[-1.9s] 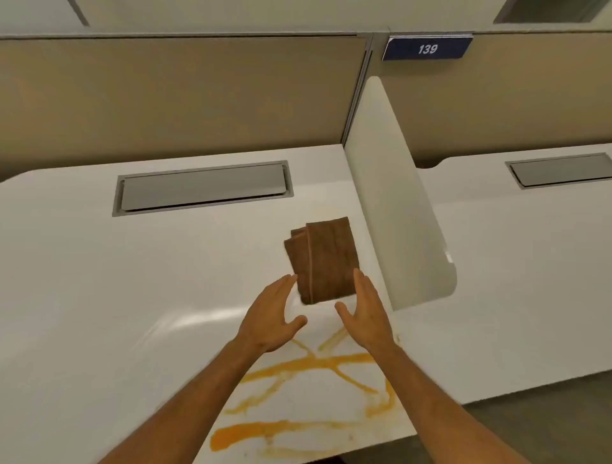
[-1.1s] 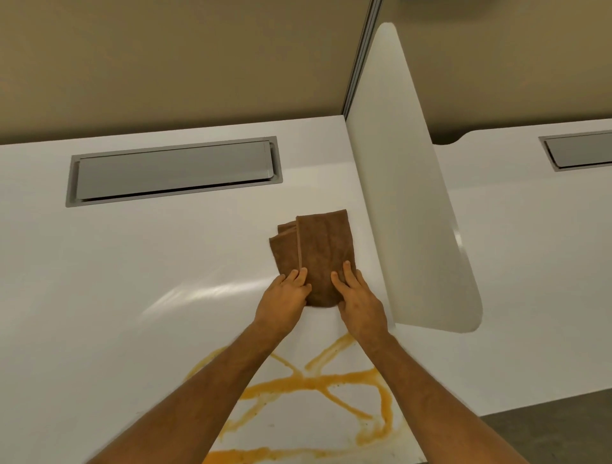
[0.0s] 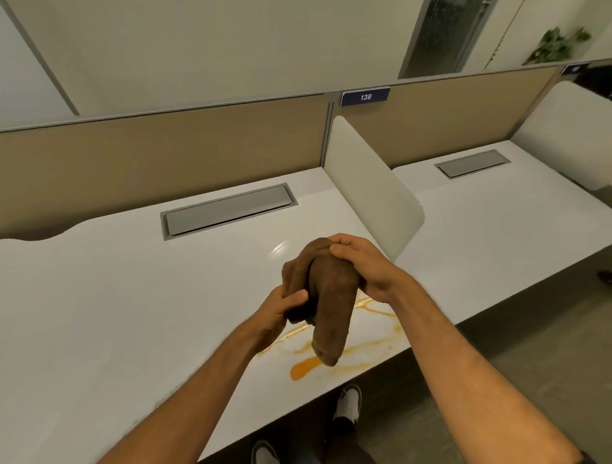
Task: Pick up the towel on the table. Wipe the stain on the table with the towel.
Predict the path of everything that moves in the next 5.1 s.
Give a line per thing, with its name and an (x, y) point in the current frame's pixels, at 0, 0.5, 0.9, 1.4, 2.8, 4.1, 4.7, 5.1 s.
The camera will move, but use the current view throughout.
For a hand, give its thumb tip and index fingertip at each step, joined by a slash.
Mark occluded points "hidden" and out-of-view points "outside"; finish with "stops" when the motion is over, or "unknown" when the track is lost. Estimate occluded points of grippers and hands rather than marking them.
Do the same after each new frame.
brown towel: (325, 292) (317, 341) (343, 395) (353, 432) (294, 348) (271, 367) (300, 337) (294, 301)
left hand: (314, 288)/(317, 282) (325, 317)/(321, 305) (342, 361)/(340, 352) (341, 397)/(327, 362) (245, 369)/(235, 335) (237, 369)/(234, 339) (229, 359)/(218, 328) (232, 359)/(219, 328)
right hand: (331, 246)/(320, 246) (329, 333)/(339, 275) (341, 396)/(339, 348) (352, 405)/(346, 391) (279, 366)/(295, 337) (273, 390)/(262, 368) (286, 353)/(301, 326) (278, 316)/(304, 291)

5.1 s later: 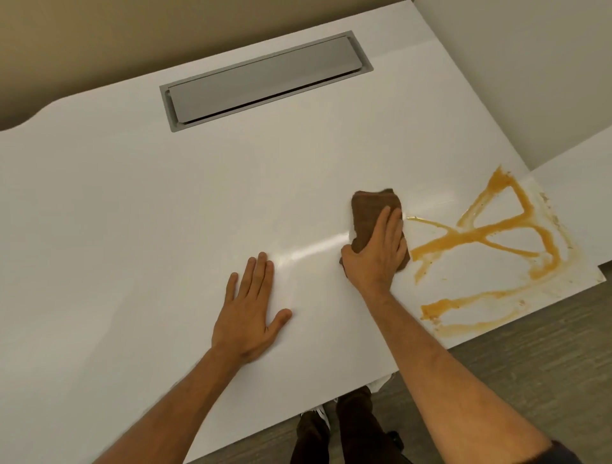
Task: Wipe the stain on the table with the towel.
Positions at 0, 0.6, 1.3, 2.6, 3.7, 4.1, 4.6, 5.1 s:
brown towel: (376, 228) (287, 259) (380, 327) (450, 272) (380, 299) (449, 262) (439, 209) (354, 210)
left hand: (288, 307)/(266, 263) (283, 302)/(251, 258) (329, 316)/(316, 264) (339, 289)/(330, 243) (340, 290)/(329, 244) (337, 289)/(321, 242) (339, 288)/(321, 240) (338, 283)/(314, 233)
right hand: (349, 248)/(390, 212) (281, 283)/(269, 254) (394, 346)/(386, 314) (446, 273)/(465, 246) (371, 326)/(369, 288) (439, 258)/(464, 249) (412, 208)/(439, 189) (340, 240)/(335, 208)

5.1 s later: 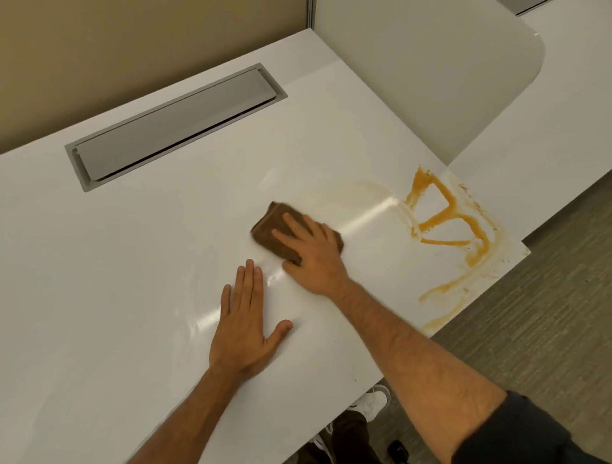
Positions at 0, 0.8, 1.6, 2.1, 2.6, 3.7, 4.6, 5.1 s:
brown towel: (293, 235) (389, 284) (388, 312) (387, 409) (484, 273) (499, 237) (484, 241) (428, 260)
left hand: (288, 316)/(255, 269) (306, 334)/(294, 281) (324, 313)/(321, 274) (325, 315)/(320, 274) (354, 280)/(340, 237) (357, 277)/(342, 234) stops
right hand: (285, 269)/(273, 237) (412, 296)/(401, 270) (371, 340)/(373, 307) (393, 420)/(378, 401) (471, 275)/(485, 255) (493, 251)/(508, 227) (471, 250)/(485, 228) (405, 276)/(421, 248)

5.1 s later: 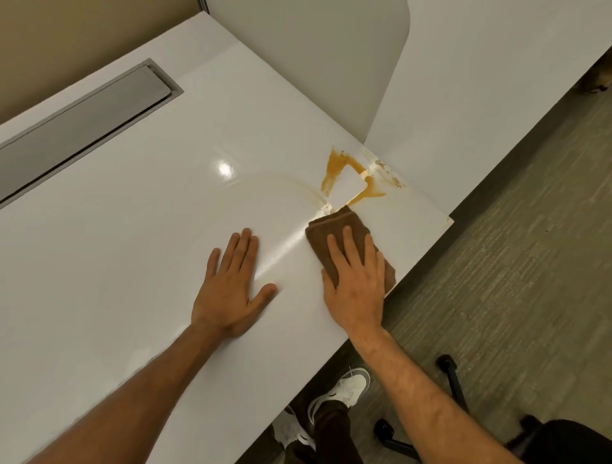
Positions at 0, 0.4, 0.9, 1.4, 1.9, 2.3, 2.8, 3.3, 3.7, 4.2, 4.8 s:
brown towel: (346, 249) (332, 250) (299, 186) (249, 172) (99, 257) (131, 318) (258, 309) (343, 253) (276, 225) (200, 317) (327, 325)
left hand: (272, 281)/(252, 237) (272, 278)/(253, 235) (128, 323)/(98, 285) (119, 329)/(78, 297) (109, 328)/(61, 298) (108, 335)/(74, 297) (143, 340)/(116, 293) (175, 290)/(151, 248) (167, 284)/(145, 249) (160, 283)/(142, 250) (238, 287)/(220, 242)
right hand: (326, 269)/(338, 237) (317, 264)/(328, 238) (299, 179)/(303, 161) (228, 193)/(243, 156) (117, 290)/(82, 268) (146, 343)/(109, 340) (276, 329)/(248, 314) (330, 271)/(343, 227) (258, 252)/(264, 215) (211, 337)/(185, 328) (349, 327)/(323, 323)

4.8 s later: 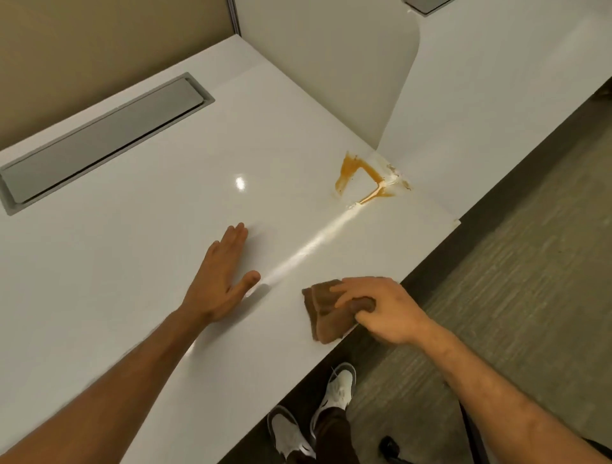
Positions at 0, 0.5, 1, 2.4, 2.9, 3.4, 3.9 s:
brown towel: (337, 309) (392, 226) (409, 176) (447, 228) (410, 201) (401, 190) (366, 222)
left hand: (256, 269)/(241, 230) (286, 233)/(266, 202) (291, 237)/(268, 201) stops
right hand: (358, 312)/(333, 306) (381, 250)/(388, 217) (412, 181)/(412, 163) (455, 240)/(444, 217) (397, 214)/(412, 190) (392, 200)/(399, 180) (358, 243)/(356, 217)

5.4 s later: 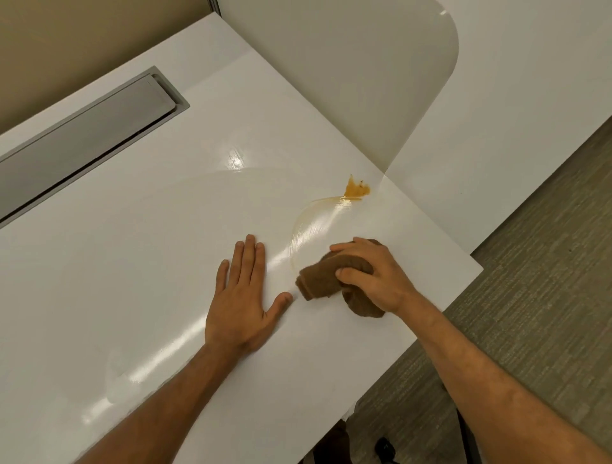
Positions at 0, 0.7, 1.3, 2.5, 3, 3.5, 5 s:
brown towel: (342, 276) (371, 190) (352, 255) (297, 224) (352, 368) (398, 311) (285, 313)
left hand: (288, 289)/(258, 243) (286, 288)/(256, 244) (287, 290)/(257, 244) (282, 289)/(248, 243) (285, 299)/(260, 249) (226, 380)/(219, 325) outside/(62, 423)
right hand: (338, 272)/(330, 256) (361, 196)/(368, 175) (351, 259)/(340, 252) (308, 249)/(280, 225) (373, 389)/(340, 380) (402, 318)/(392, 281) (264, 323)/(279, 286)

